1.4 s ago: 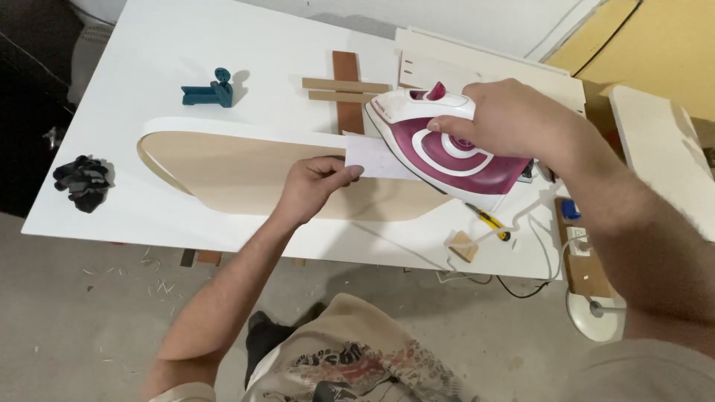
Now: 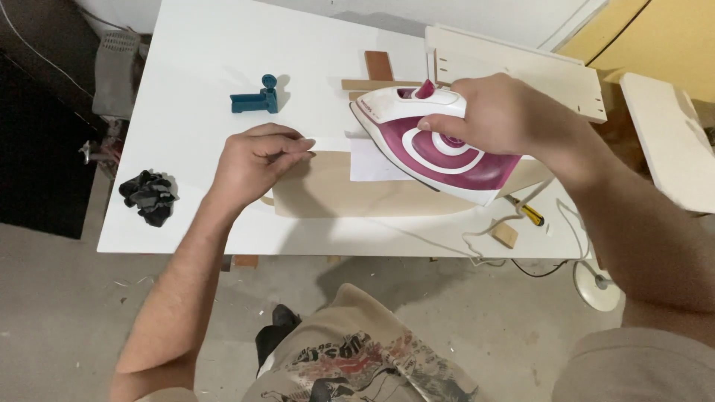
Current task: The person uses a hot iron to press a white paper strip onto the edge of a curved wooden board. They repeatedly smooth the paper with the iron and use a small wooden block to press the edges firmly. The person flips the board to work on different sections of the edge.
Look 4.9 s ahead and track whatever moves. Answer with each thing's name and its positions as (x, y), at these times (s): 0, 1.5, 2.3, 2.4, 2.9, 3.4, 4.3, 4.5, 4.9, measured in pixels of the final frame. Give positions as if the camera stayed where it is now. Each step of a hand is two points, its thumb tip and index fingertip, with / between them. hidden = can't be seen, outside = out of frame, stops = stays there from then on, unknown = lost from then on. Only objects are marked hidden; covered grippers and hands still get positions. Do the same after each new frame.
purple and white iron: (438, 141) (477, 144) (425, 140) (451, 142) (488, 147) (476, 145) (403, 141) (401, 141) (392, 139)
white paper sheet: (377, 162) (377, 162) (377, 162) (377, 162) (377, 162) (386, 162) (298, 159) stops
white edge banding strip: (326, 144) (322, 145) (324, 145) (324, 145) (310, 144) (310, 144) (279, 151) stops
left hand: (304, 155)/(309, 146) (300, 156)/(303, 148) (300, 158)/(303, 147) (299, 158)/(303, 148) (360, 185)/(357, 186) (342, 171)/(347, 173) (275, 163)/(274, 160) stops
right hand: (425, 122)/(451, 119) (468, 125)/(490, 131) (408, 121)/(439, 97) (439, 124)/(468, 100) (480, 127)/(490, 98) (465, 127)/(491, 103) (387, 116)/(423, 118) (387, 117)/(423, 120) (375, 115)/(417, 122)

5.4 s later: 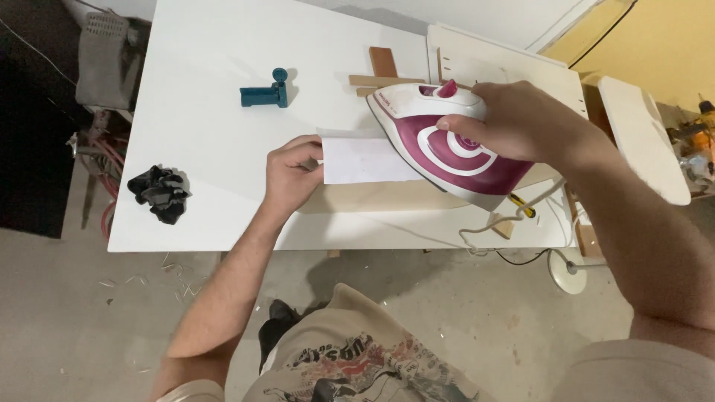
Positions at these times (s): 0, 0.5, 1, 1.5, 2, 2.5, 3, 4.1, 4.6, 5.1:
purple and white iron: (451, 142) (435, 144) (406, 141) (380, 141) (408, 140) (455, 141) (516, 122) (546, 228) (552, 230) (552, 230)
white paper sheet: (364, 161) (364, 161) (364, 161) (364, 161) (364, 161) (364, 161) (375, 127) hidden hidden (304, 147)
white edge banding strip: (320, 162) (311, 169) hidden hidden hidden (330, 153) (390, 152) hidden hidden (393, 155)
left hand: (335, 162)/(334, 163) (333, 164)/(330, 165) (327, 172)/(320, 165) (322, 171)/(320, 163) (317, 174)/(312, 178) (322, 166)/(320, 161) (324, 152)/(323, 154) unknown
right hand: (444, 120)/(469, 118) (430, 129)/(463, 117) (401, 123)/(438, 113) (349, 125)/(405, 108) (401, 128)/(436, 120) (443, 128)/(476, 115) (537, 110)/(552, 128) (534, 229)/(541, 229) (503, 246)/(509, 240) (499, 240)/(501, 222)

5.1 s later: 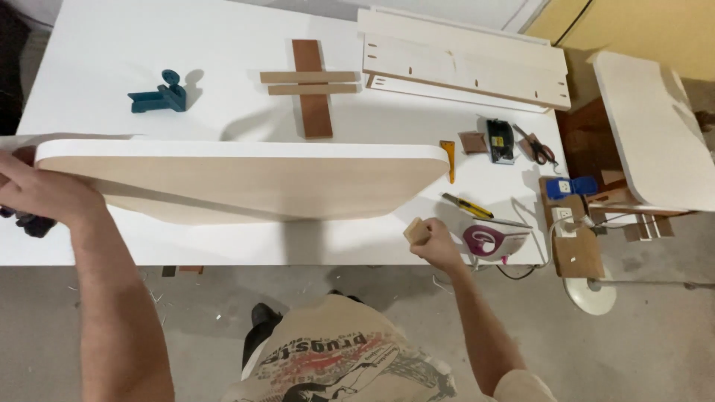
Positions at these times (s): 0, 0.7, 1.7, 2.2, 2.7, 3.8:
white paper sheet: (50, 140) (17, 142) (51, 139) (40, 141) (41, 139) (28, 143)
curved wooden board: (246, 182) (226, 178) (203, 189) (220, 179) (226, 176) (230, 183)
small wooden block: (417, 232) (315, 138) (27, 145) (293, 137) (171, 127) (331, 136)
white edge banding strip: (223, 148) (168, 144) (97, 148) (163, 144) (148, 138) (179, 150)
left hand: outside/(20, 150) outside/(1, 152) (32, 143)/(42, 141) (16, 146)/(19, 143) (22, 145)/(27, 142) outside/(10, 157)
right hand: (415, 249)/(423, 227) (323, 168)/(332, 128) (67, 172)/(84, 120) (313, 166)/(320, 123) (198, 162)/(209, 117) (336, 165)/(355, 130)

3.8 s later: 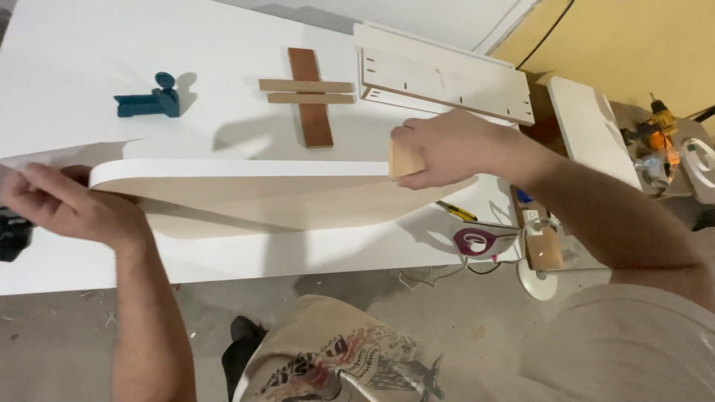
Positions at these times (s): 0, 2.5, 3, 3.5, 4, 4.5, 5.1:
white paper sheet: (61, 157) (69, 143) (65, 157) outside (39, 173) (102, 217) (106, 220)
curved wooden board: (285, 199) (234, 191) (236, 201) (305, 207) (302, 209) (291, 209) (291, 208)
small wooden block: (404, 157) (490, 199) (407, 243) (416, 248) stops
white edge banding strip: (246, 168) (235, 162) (247, 172) (268, 174) (207, 175) (174, 176) (168, 177)
left hand: (30, 169)/(50, 174) (46, 222)/(35, 218) (13, 167)/(11, 161) (2, 176)/(15, 175) outside (70, 250)/(57, 253) (141, 222)/(123, 222)
right hand: (398, 182)/(407, 149) (484, 214)/(489, 197) (399, 249)/(411, 234) (379, 207)/(384, 164) (352, 192)/(362, 174) stops

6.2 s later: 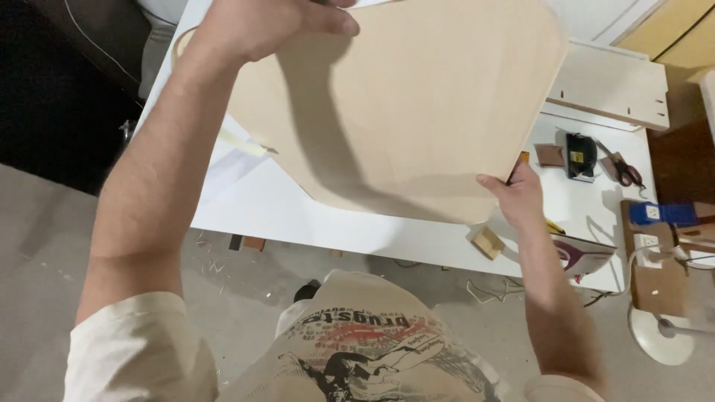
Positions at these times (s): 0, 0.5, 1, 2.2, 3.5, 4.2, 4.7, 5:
white paper sheet: (232, 168) (232, 168) (232, 168) (232, 168) hidden (558, 74) (574, 90) (561, 96)
curved wooden board: (391, 112) (398, 132) (444, 151) (384, 140) (388, 141) (460, 162) (443, 166) (433, 161)
white edge banding strip: (229, 134) (442, 62) (437, 83) (324, 63) (363, 63) (388, 61) (383, 69) (384, 63)
left hand: (351, 29)/(345, 8) (442, 77)/(435, 70) (444, 99)/(441, 90) (181, 91)/(178, 84) unknown
right hand: (480, 179)/(494, 159) (463, 192)/(468, 177) (545, 175)/(569, 140) (559, 123)/(570, 118) (543, 117)/(554, 109) (550, 126)/(554, 115) (547, 126)/(559, 115) (626, 179)/(640, 166)

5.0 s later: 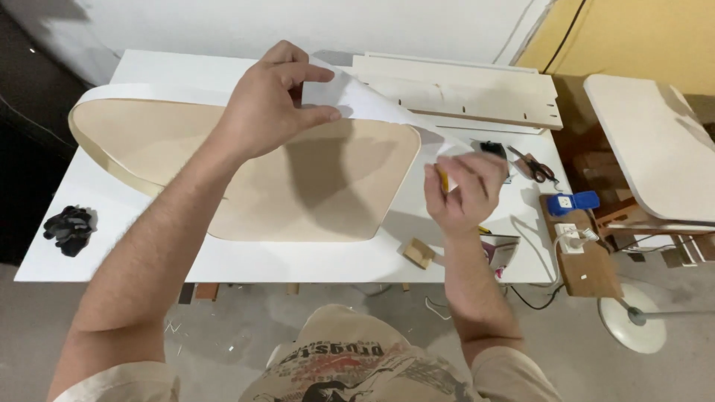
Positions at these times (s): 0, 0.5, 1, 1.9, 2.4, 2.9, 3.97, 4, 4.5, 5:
purple and white iron: (498, 252) (498, 252) (498, 252) (498, 252) (498, 252) (487, 245) (463, 157) (464, 158) (477, 166) (482, 164)
white paper sheet: (385, 106) (406, 78) (423, 75) (432, 76) (429, 122) (425, 104) (451, 83) (452, 84) (459, 81) (448, 81)
curved wooden board: (268, 173) (271, 170) (276, 173) (275, 174) (316, 171) (311, 162) (276, 168) (274, 169) (259, 170) (252, 166)
white edge banding strip: (184, 94) (200, 93) (204, 102) (231, 93) (373, 112) (368, 107) (277, 90) (274, 91) (266, 101) (260, 103)
left hand: (339, 114)/(331, 80) (336, 120)/(315, 61) (328, 122)/(336, 122) (396, 120)/(397, 110) (386, 121)/(387, 111) (388, 116)/(391, 107) (392, 112)/(400, 111) (392, 113)/(400, 113) (377, 119)/(381, 118) (370, 119)/(377, 121)
right hand: (428, 164)/(438, 151) (420, 158)/(425, 147) (412, 168)/(418, 155) (407, 170)/(417, 155) (473, 276)/(477, 273) (482, 257)/(490, 250) (494, 140)/(480, 154) (494, 139)/(482, 154) (507, 139)/(499, 152) (499, 146)/(496, 163)

